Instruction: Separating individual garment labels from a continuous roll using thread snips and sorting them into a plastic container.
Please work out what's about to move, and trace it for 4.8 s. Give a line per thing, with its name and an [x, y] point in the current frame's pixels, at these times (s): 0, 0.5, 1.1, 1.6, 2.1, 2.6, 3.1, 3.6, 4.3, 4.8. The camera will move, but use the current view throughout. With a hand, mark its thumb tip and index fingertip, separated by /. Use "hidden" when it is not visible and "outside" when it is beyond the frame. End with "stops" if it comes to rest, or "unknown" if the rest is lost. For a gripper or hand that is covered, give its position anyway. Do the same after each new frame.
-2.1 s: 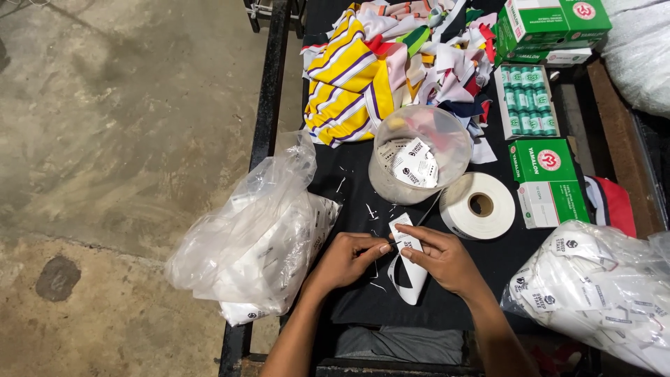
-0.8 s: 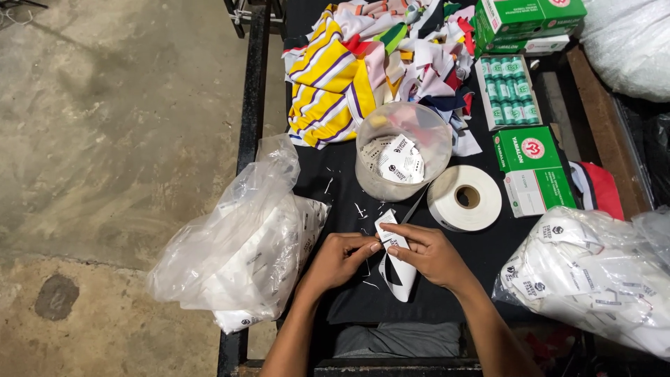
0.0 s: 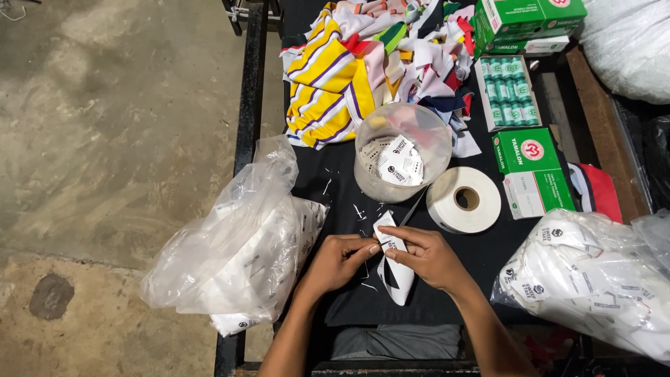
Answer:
dark thread snips: [376, 241] [375, 242] [374, 243] [374, 243] [373, 243] [372, 243] [374, 244] [370, 239] [328, 229] [359, 248]
long white label strip: [399, 273] [399, 274] [398, 275] [398, 275] [397, 275] [397, 275] [396, 277] [410, 272] [397, 280] [406, 285]
single white printed garment label: hidden hidden hidden hidden hidden hidden hidden [393, 221] [361, 228] [384, 245]
left hand: [378, 248]/[389, 241] [377, 248]/[388, 244] [377, 249]/[387, 245] [377, 249]/[387, 245] [376, 249]/[386, 248] [376, 248]/[386, 244] [378, 249]/[386, 250] [367, 238]/[376, 248] [361, 229]/[336, 238] [387, 251]/[363, 257]
right hand: [387, 252]/[378, 225] [386, 254]/[378, 227] [387, 254]/[377, 227] [387, 254]/[378, 227] [385, 255]/[376, 230] [383, 255]/[375, 230] [382, 259]/[372, 232] [405, 232]/[395, 220] [383, 262]/[370, 265] [391, 243]/[383, 233]

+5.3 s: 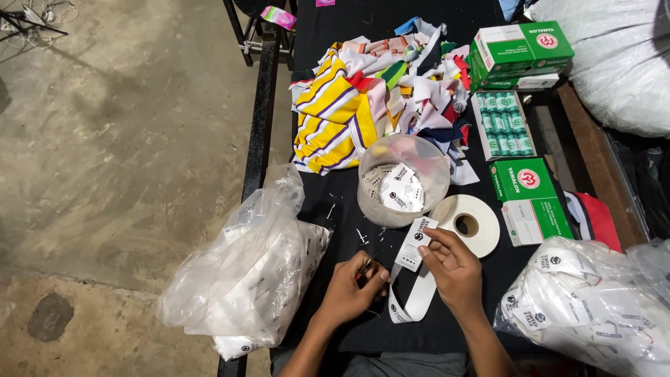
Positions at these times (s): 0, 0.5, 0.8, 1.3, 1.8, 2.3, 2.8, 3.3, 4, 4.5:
dark thread snips: [363, 271] [371, 265] [380, 260] stops
single white printed garment label: [416, 243] [408, 247] [430, 231] [393, 186] [401, 193] stops
left hand: [387, 272]/[366, 279] [382, 269]/[377, 252] [383, 269]/[379, 243] [377, 266]/[374, 238] [378, 267]/[374, 238] [376, 268]/[375, 241] [376, 269]/[374, 243] [375, 269]/[372, 244] stops
right hand: [422, 251]/[425, 231] [413, 256]/[415, 233] [434, 245]/[442, 216] [394, 190]/[378, 171] [385, 189]/[373, 186] [398, 184]/[385, 181] [472, 142]/[453, 116] [606, 228]/[641, 182] outside [615, 254]/[631, 298]

